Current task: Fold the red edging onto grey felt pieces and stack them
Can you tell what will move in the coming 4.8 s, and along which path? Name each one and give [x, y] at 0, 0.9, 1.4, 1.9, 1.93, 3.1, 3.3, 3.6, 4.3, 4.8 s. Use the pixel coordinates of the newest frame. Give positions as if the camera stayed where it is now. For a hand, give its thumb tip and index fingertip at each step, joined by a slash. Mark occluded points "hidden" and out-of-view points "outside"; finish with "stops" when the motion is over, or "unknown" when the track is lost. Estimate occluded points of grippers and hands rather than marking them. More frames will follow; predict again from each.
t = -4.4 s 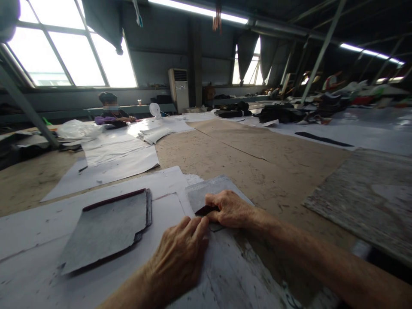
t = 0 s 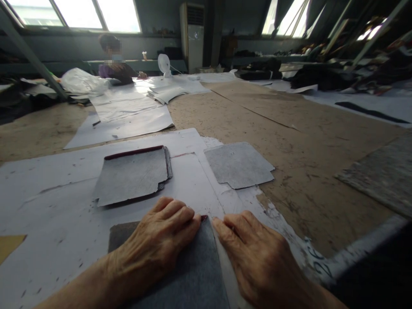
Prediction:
grey felt piece with red edging: [183, 275] [177, 276] [170, 277] [167, 280] [166, 280] [134, 284] [132, 287] [126, 288] [120, 283] [122, 281]
left hand: [191, 228]/[205, 221] [167, 227]/[188, 216] [163, 234]/[181, 224] [167, 236]/[179, 228] [164, 235]/[178, 227] [115, 238]/[137, 231] [112, 246]/[135, 235] [116, 248]/[135, 239] [92, 247]/[114, 244] [87, 251]/[114, 246]
right hand: [234, 238]/[214, 223] [221, 232]/[201, 217] [224, 230]/[199, 217] [190, 237]/[176, 231] [190, 237]/[176, 231] [159, 240]/[154, 231] [158, 240]/[149, 228] [154, 239]/[147, 230] [140, 242]/[129, 237] [135, 240]/[123, 236]

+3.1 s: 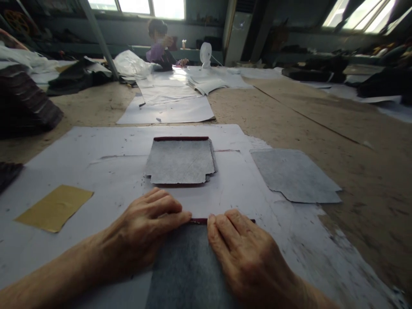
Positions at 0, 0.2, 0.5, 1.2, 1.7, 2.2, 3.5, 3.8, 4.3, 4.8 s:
grey felt piece with red edging: [196, 273] [196, 274] [193, 274] [189, 267] [191, 265] [190, 261] [193, 265] [197, 264] [196, 270] [190, 256]
left hand: [173, 220]/[195, 219] [171, 227]/[192, 223] [178, 231]/[193, 226] [152, 222]/[171, 225] [149, 225]/[170, 227] [138, 240]/[133, 253] [143, 242]/[137, 252] [141, 238]/[149, 247] [147, 236]/[152, 247] [162, 209]/[171, 199]
right hand: [223, 237]/[207, 223] [221, 237]/[203, 219] [216, 234]/[200, 221] [200, 232]/[185, 223] [196, 229]/[179, 219] [191, 219]/[171, 214] [187, 222]/[165, 216] [196, 218]/[173, 213] [193, 223]/[167, 223] [196, 220]/[194, 231]

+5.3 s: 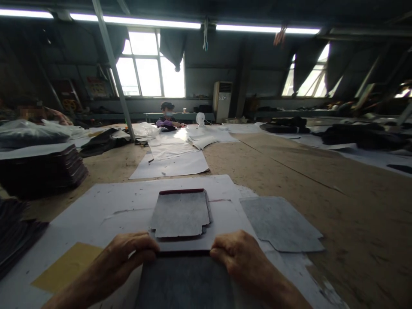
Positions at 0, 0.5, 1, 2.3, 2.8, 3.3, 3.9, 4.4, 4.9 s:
grey felt piece with red edging: [185, 283] [181, 224] [182, 214] stops
grey felt piece with red edging: [281, 223] [281, 223] [281, 223] [271, 216] [249, 257] outside outside outside outside
left hand: [154, 251]/[156, 257] [154, 192]/[157, 196] [163, 190]/[166, 192] unknown
right hand: [215, 251]/[217, 264] [204, 188]/[204, 193] [199, 190]/[201, 188] [285, 243]/[279, 239] unknown

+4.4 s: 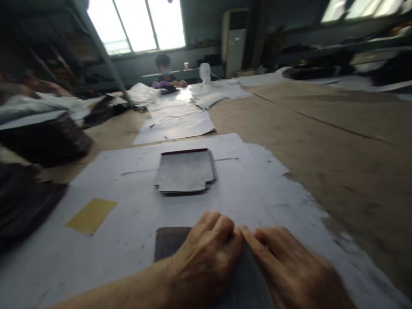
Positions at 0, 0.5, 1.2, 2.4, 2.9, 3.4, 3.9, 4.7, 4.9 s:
grey felt piece with red edging: [222, 279] [206, 280] [213, 275] [193, 266] [181, 265] [175, 263] [170, 261] stops
left hand: [235, 247]/[245, 240] [205, 237]/[217, 230] [205, 241]/[220, 234] [187, 235]/[200, 232] [166, 228]/[182, 219] [163, 238]/[181, 232] [161, 238]/[178, 233] [152, 234]/[170, 228] [150, 238]/[169, 230]

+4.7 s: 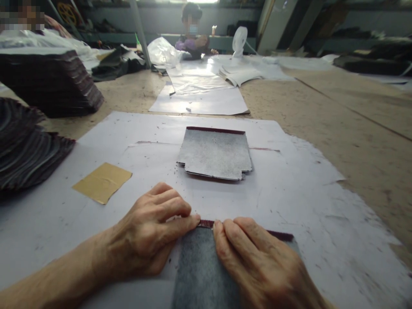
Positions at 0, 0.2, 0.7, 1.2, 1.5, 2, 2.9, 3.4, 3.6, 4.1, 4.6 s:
grey felt piece with red edging: [212, 275] [214, 274] [223, 275] [210, 268] [206, 265] [205, 263] [214, 269] [226, 288] [225, 289] [200, 280] [204, 270]
left hand: [180, 224]/[205, 222] [178, 229]/[203, 224] [181, 230]/[203, 224] [167, 198]/[185, 192] [172, 253]/[176, 266] [168, 255]/[166, 265] [164, 261]/[183, 263] [176, 255]/[191, 256] [179, 243]/[182, 248] [195, 206]/[205, 191] [199, 219]/[208, 225]
right hand: [241, 249]/[215, 231] [240, 249]/[215, 231] [257, 227]/[236, 220] [222, 239]/[202, 230] [223, 236]/[202, 230] [217, 229]/[193, 219] [230, 231]/[202, 217] [236, 225]/[211, 222] [235, 225]/[212, 221] [224, 228]/[222, 224] [215, 230]/[214, 233]

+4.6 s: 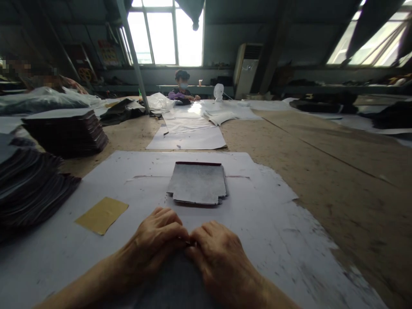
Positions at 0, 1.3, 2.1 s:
grey felt piece with red edging: [183, 282] [184, 264] [189, 245]
left hand: [181, 237]/[188, 242] [180, 234]/[180, 247] [162, 204]/[159, 219]
right hand: [195, 248]/[193, 250] [191, 236]/[202, 254] [225, 217]/[231, 224]

